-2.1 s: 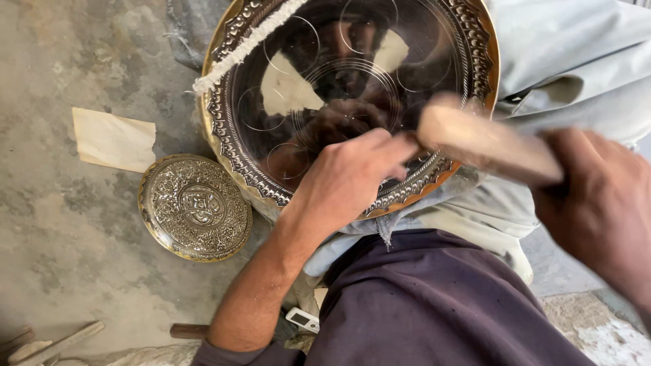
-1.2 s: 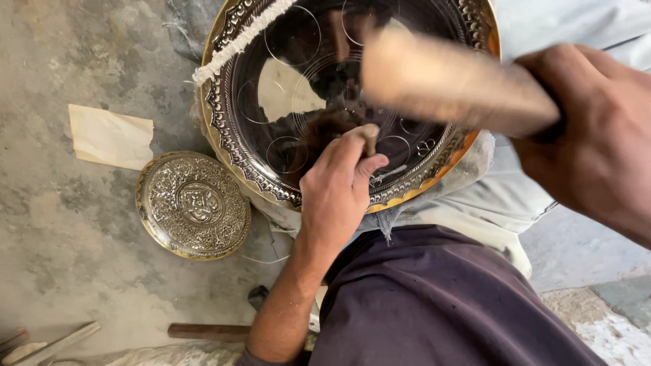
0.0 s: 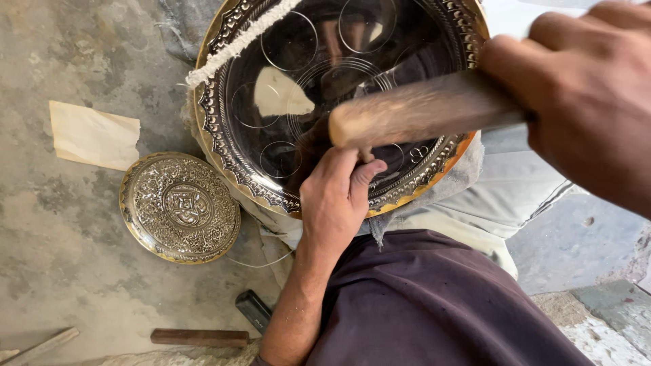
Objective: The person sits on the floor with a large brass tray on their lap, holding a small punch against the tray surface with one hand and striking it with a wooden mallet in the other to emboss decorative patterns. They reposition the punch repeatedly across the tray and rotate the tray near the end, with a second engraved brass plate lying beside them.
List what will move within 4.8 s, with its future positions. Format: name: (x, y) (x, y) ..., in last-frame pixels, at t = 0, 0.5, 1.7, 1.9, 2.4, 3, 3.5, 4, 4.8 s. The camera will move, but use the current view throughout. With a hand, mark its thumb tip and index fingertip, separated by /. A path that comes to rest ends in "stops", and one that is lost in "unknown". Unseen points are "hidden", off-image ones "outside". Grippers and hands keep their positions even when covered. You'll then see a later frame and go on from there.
wooden mallet stick: (498, 97) (541, 190) (536, 218) (531, 214) (527, 187) (563, 171) (555, 171) (553, 144) (473, 102)
small metal punch: (366, 156) (422, 157) (445, 167) (446, 164) (433, 151) (429, 141) (384, 126) (372, 145) (348, 164)
left hand: (384, 158)/(365, 148) (395, 167)/(414, 154) (415, 162)/(450, 161) (419, 159)/(447, 159) (410, 157)/(439, 143) (406, 152)/(430, 134) (398, 141)/(394, 120) (381, 162)/(376, 132) (365, 161)/(345, 165)
right hand: (516, 102)/(496, 52) (510, 193)/(536, 169) (502, 222)/(552, 197) (498, 221)/(541, 196) (502, 207)/(543, 166) (527, 199)/(560, 146) (526, 190)/(554, 151) (533, 160)/(566, 104) (492, 108)/(456, 65)

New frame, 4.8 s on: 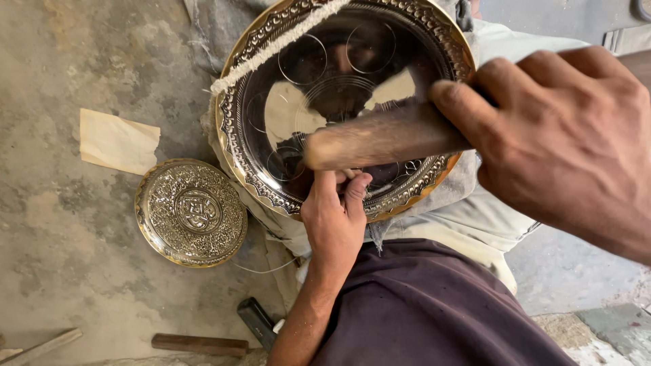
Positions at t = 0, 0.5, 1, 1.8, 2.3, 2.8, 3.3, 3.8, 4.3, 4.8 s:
wooden mallet stick: (468, 120) (470, 83) (522, 137) (489, 128) (469, 80) (509, 96) (533, 207) (535, 190) (475, 95) (454, 105)
small metal punch: (351, 175) (342, 166) (386, 163) (367, 168) (353, 170) (367, 166) (408, 183) (359, 167) (364, 172) (343, 183)
left hand: (367, 173)/(348, 175) (368, 170)/(349, 166) (392, 174)/(384, 149) (382, 177)/(367, 158) (377, 175)/(359, 172) (385, 178)/(370, 162) (396, 188)/(417, 172) (378, 178)/(371, 169) (381, 176)/(367, 170) (370, 180)/(353, 184)
right hand: (485, 125)/(452, 86) (474, 101)/(445, 27) (540, 149)/(517, 95) (508, 143)/(486, 79) (468, 89)/(434, 38) (508, 118)/(485, 70) (530, 218)/(544, 182) (535, 200)/(532, 156) (507, 122)/(455, 73) (455, 115)/(425, 64)

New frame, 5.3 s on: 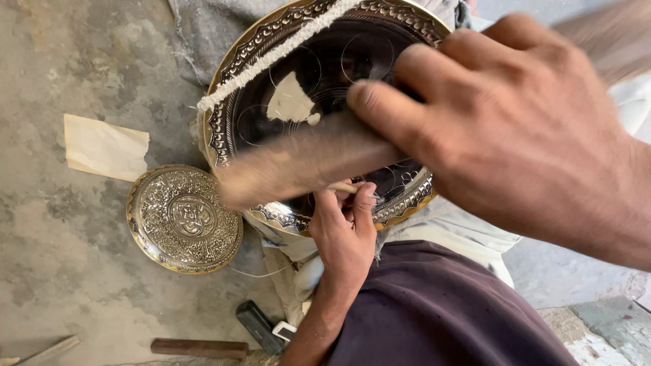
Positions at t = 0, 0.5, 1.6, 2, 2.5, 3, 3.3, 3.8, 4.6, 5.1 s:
wooden mallet stick: (427, 118) (554, 123) (533, 174) (539, 177) (505, 114) (420, 92) (398, 71) (383, 102) (442, 106) (450, 95)
small metal punch: (346, 188) (387, 169) (271, 212) (218, 156) (299, 157) (303, 165) (304, 169) (300, 182) (312, 175) (330, 171)
large shiny brass tray: (336, 112) (336, 112) (344, 113) (336, 129) (339, 118) stops
left hand: (371, 186)/(355, 189) (395, 185)/(388, 160) (292, 212)/(258, 195) (231, 153)/(197, 139) (321, 162)/(300, 148) (322, 166)/(302, 158) (323, 170)/(304, 164) (321, 179)/(305, 183) (332, 179)/(307, 166) (343, 181)/(325, 161)
right hand: (415, 118)/(384, 86) (562, 150)/(532, 82) (505, 181)/(526, 173) (508, 182)/(526, 170) (489, 142)/(502, 89) (414, 101)/(381, 58) (417, 92)/(382, 41) (394, 114)/(347, 74) (473, 102)/(419, 72) (473, 116)/(434, 63)

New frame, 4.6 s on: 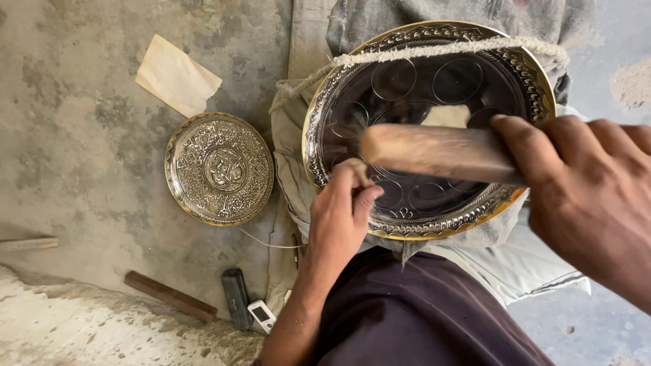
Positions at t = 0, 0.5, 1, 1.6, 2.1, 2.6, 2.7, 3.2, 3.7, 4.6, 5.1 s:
wooden mallet stick: (514, 158) (518, 152) (494, 153) (493, 145) (476, 150) (535, 213) (540, 220) (507, 166) (482, 165) (516, 166) (547, 247)
small metal punch: (362, 175) (380, 178) (347, 202) (345, 196) (359, 193) (413, 192) (414, 190) (375, 185) (352, 208) (379, 189) (427, 202)
left hand: (379, 186)/(361, 166) (387, 192)/(380, 168) (366, 200)/(350, 201) (370, 197)/(353, 202) (380, 196)/(363, 194) (400, 200)/(408, 183) (398, 200)/(411, 184) (389, 193)/(375, 185) (372, 202)/(355, 199) (395, 201)/(378, 191) (400, 207)/(419, 196)
right hand: (543, 165)/(506, 121) (531, 178)/(516, 119) (434, 165)/(410, 122) (467, 161)/(440, 110) (474, 167)/(450, 111) (549, 238)/(539, 185) (546, 242)/(542, 185) (512, 176)/(486, 126) (438, 176)/(410, 129) (521, 170)/(491, 128) (531, 268)/(545, 215)

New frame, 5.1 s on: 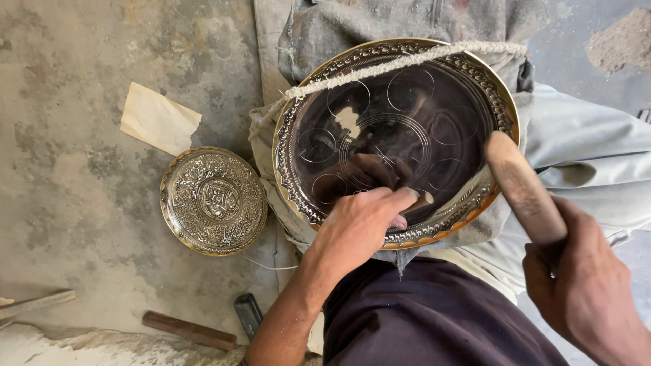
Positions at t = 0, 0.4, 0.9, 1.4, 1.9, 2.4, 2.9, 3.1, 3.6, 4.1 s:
wooden mallet stick: (547, 229) (532, 188) (481, 159) (536, 255) (573, 193) (467, 158) (597, 178) (609, 223) (475, 246) (503, 250)
small metal punch: (418, 202) (356, 205) (368, 202) (420, 216) (359, 203) (356, 207) (254, 216) (255, 173) (321, 208) (266, 153)
large shiny brass tray: (395, 144) (395, 144) (395, 144) (395, 144) (395, 144) (395, 144) (395, 144) (395, 144) (431, 161) (387, 129)
left hand: (393, 211)/(410, 198) (380, 207)/(364, 211) (388, 210)/(373, 203) (398, 218)/(426, 209) (381, 207)/(363, 207) (379, 208)/(361, 210) (278, 213)/(261, 212) (273, 170)/(267, 153) (335, 183)/(328, 167) (276, 143)/(282, 136)
right hand: (536, 253)/(540, 197) (543, 205)/(531, 144) (486, 170)/(467, 126) (532, 271)/(545, 227) (562, 206)/(564, 157) (462, 166)/(442, 128) (542, 210)/(560, 165) (557, 238)/(610, 224) (465, 252)/(465, 218) (484, 233)/(532, 196)

